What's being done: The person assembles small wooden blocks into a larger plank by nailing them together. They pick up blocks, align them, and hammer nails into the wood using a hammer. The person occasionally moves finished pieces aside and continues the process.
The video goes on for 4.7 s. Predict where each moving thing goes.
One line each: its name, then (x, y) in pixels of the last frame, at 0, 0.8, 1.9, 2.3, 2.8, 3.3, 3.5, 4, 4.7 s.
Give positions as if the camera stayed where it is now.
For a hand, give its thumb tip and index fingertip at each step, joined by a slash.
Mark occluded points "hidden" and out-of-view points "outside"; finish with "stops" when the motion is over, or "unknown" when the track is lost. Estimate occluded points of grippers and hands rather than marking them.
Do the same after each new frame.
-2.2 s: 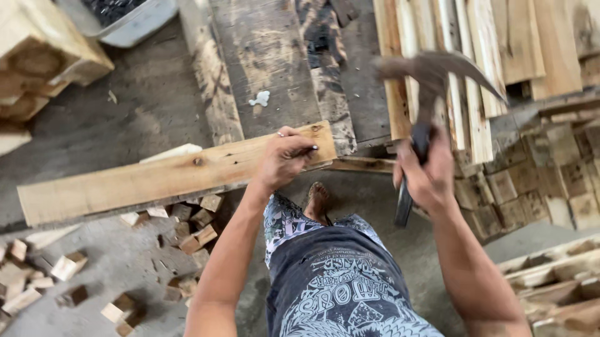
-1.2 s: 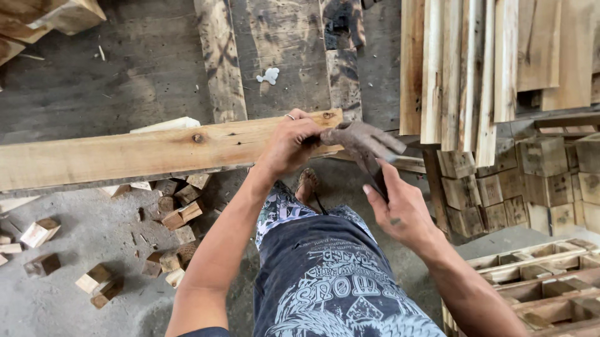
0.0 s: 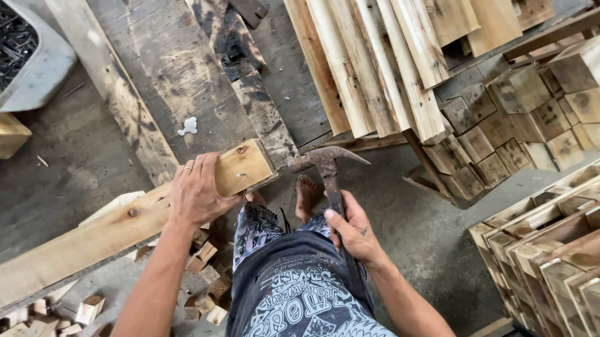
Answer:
claw hammer: (334, 195) hidden (374, 119) (350, 141) (373, 142) (514, 147) (338, 159) (339, 156) (311, 202)
long light wooden plank: (117, 229) (145, 195) (112, 228) (110, 230) (111, 227) (112, 226) (112, 225) (98, 222) (98, 222)
left hand: (239, 199)/(216, 153) (249, 169)/(225, 127) (257, 181)/(229, 141) (256, 181)/(228, 141) (259, 182)/(232, 145) (260, 182)/(233, 144) (256, 172)/(233, 144) (246, 169)/(211, 123) (24, 35)/(25, 31)

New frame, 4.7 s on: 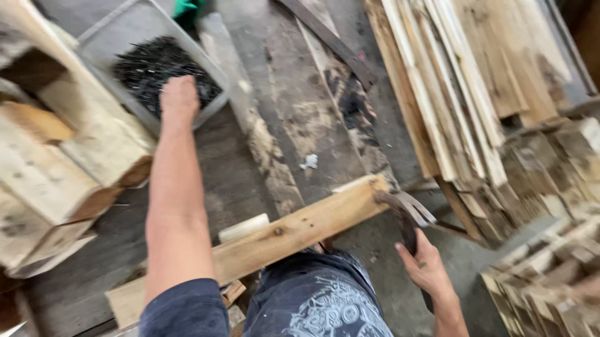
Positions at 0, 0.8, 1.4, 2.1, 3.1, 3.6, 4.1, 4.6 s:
claw hammer: (409, 232) (323, 223) (248, 215) (198, 252) (205, 252) (195, 264) (194, 260) (199, 256)
long light wooden plank: (262, 245) (262, 245) (262, 245) (235, 258) (229, 258) (222, 266) (230, 254) (233, 252)
small weathered wooden block: (154, 250) (154, 250) (154, 250) (170, 287) (144, 296) (140, 300) (100, 326) (100, 326)
handful of dark nails: hidden (249, 220) (188, 246) (119, 276) (115, 275) (117, 275) (114, 307) outside
left hand: (195, 88)/(194, 86) (240, 212)/(248, 206) (153, 329)/(155, 320) (154, 314)/(128, 271) (160, 313)/(128, 269) (158, 312)/(129, 269) (126, 330)/(84, 309) outside/(114, 324)

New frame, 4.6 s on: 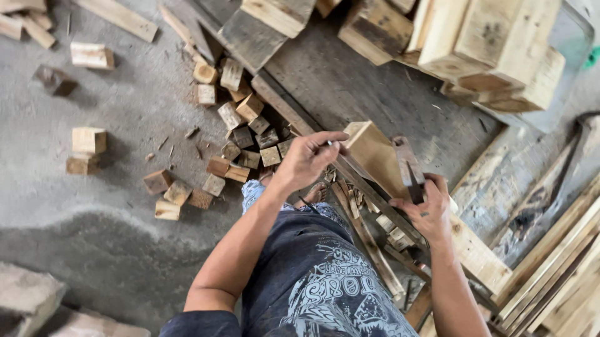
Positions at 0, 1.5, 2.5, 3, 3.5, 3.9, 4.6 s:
claw hammer: (412, 178) (416, 211) (429, 224) (405, 200) (412, 178) (414, 177) (407, 178)
long light wooden plank: (427, 204) (441, 224) (441, 224) (432, 217) (430, 212) (426, 210) (426, 207)
small weathered wooden block: (353, 131) hidden hidden (345, 147) stops
handful of dark nails: (328, 144) (359, 153) hidden hidden hidden hidden hidden
left hand: (340, 155)/(346, 139) (365, 155)/(369, 151) (351, 173)/(367, 138) (334, 173)/(367, 123) (339, 170)/(372, 119) stops
right hand: (390, 200)/(416, 182) (404, 224)/(400, 217) (410, 235)/(425, 227) (379, 210)/(402, 204) (375, 190)/(408, 180) (379, 195)/(410, 181) (376, 193)/(402, 177)

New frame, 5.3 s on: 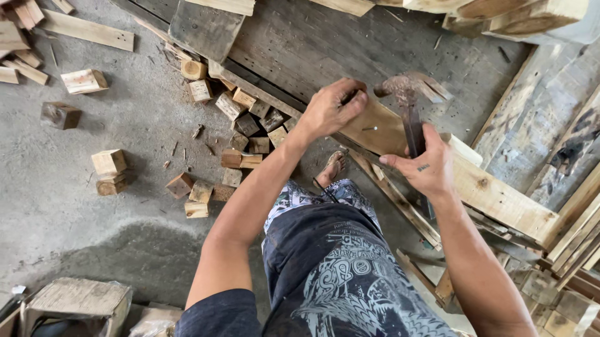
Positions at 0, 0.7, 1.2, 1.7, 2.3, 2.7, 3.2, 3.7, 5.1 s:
claw hammer: (413, 133) (443, 166) (443, 169) (432, 165) (483, 155) (378, 108) (399, 93) (499, 170) (534, 122)
long light wooden plank: (448, 173) (450, 172) (449, 174) (449, 172) (436, 156) (447, 164) (448, 165) (444, 168) (457, 176)
left hand: (363, 98)/(363, 88) (362, 99)/(363, 89) (360, 102)/(361, 92) (361, 103)/(362, 94) (337, 134)/(360, 80) (337, 126)/(353, 97) (334, 133)/(353, 100) (329, 138)/(357, 89) (369, 98)/(358, 101)
right hand: (386, 157)/(412, 139) (430, 189)/(440, 179) (428, 197)/(441, 198) (416, 186)/(428, 181) (461, 178)/(470, 166) (379, 127)/(375, 93) (409, 118)/(401, 77) (469, 186)/(477, 172) (495, 135)/(487, 128)

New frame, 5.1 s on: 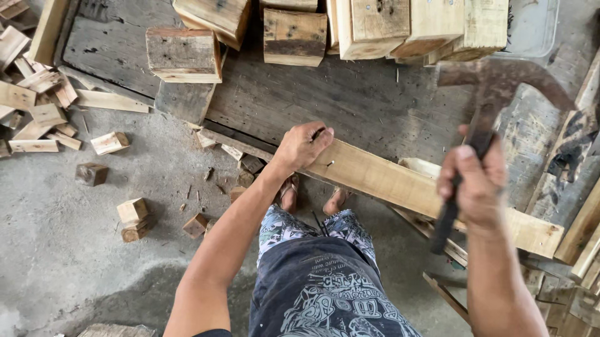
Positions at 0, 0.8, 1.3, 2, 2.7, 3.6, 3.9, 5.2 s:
claw hammer: (480, 140) (470, 153) (471, 165) (537, 255) (548, 256) (437, 218) (433, 225) (391, 168)
long light wooden plank: (431, 197) (436, 198) (435, 197) (432, 197) (438, 202) (437, 204) (437, 204) (393, 198)
handful of dark nails: (317, 134) (319, 130) (323, 127) (328, 127) (332, 126) hidden hidden hidden
left hand: (331, 134)/(325, 137) (334, 130)/(329, 128) (339, 129)/(331, 125) (342, 129)/(336, 130) (342, 126)/(338, 131) (311, 253)/(313, 230) (279, 194)/(283, 190) (284, 133)/(287, 132)
right hand: (445, 157)/(441, 150) (457, 168)/(458, 158) (458, 190)/(462, 176) (525, 226)/(521, 207) outside (419, 228)/(426, 221) (417, 231)/(424, 225) (384, 184)/(399, 171)

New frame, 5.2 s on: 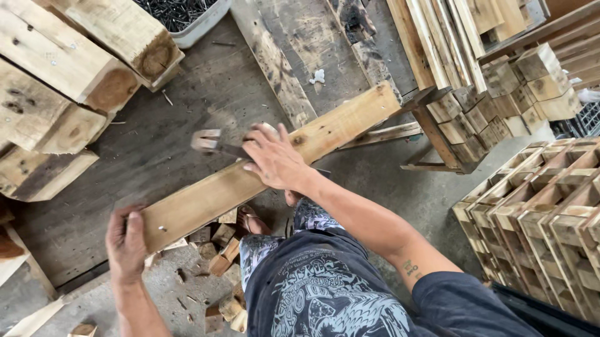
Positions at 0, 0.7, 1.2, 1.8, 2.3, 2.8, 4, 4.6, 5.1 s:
claw hammer: (239, 152) (269, 134) (268, 136) (267, 139) (272, 144) (271, 150) (345, 136) (240, 189) (256, 185)
long light wooden plank: (267, 168) (296, 148) (298, 147) (300, 147) (278, 156) (278, 156) (277, 153) (276, 154) (281, 155)
handful of dark nails: hidden hidden (135, 258) (167, 207) (179, 202) (181, 202) (159, 197) (156, 195) (163, 197)
single steel nail: hidden hidden hidden (177, 197) (185, 190) (188, 188) (199, 182) hidden hidden
left hand: (137, 214)/(142, 209) (166, 197)/(167, 188) (135, 256)/(116, 243) (177, 196)/(171, 190) (186, 193)/(180, 187) (188, 193)/(184, 187) (164, 186)/(170, 186) (162, 185)/(167, 184) (169, 187)/(173, 184)
right hand: (248, 168)/(247, 147) (276, 149)/(270, 126) (274, 151)/(270, 128) (271, 154)/(268, 132) (272, 167)/(269, 152) (253, 187)/(259, 168) (271, 191)/(271, 178) (245, 200)/(247, 183) (258, 198)/(266, 183)

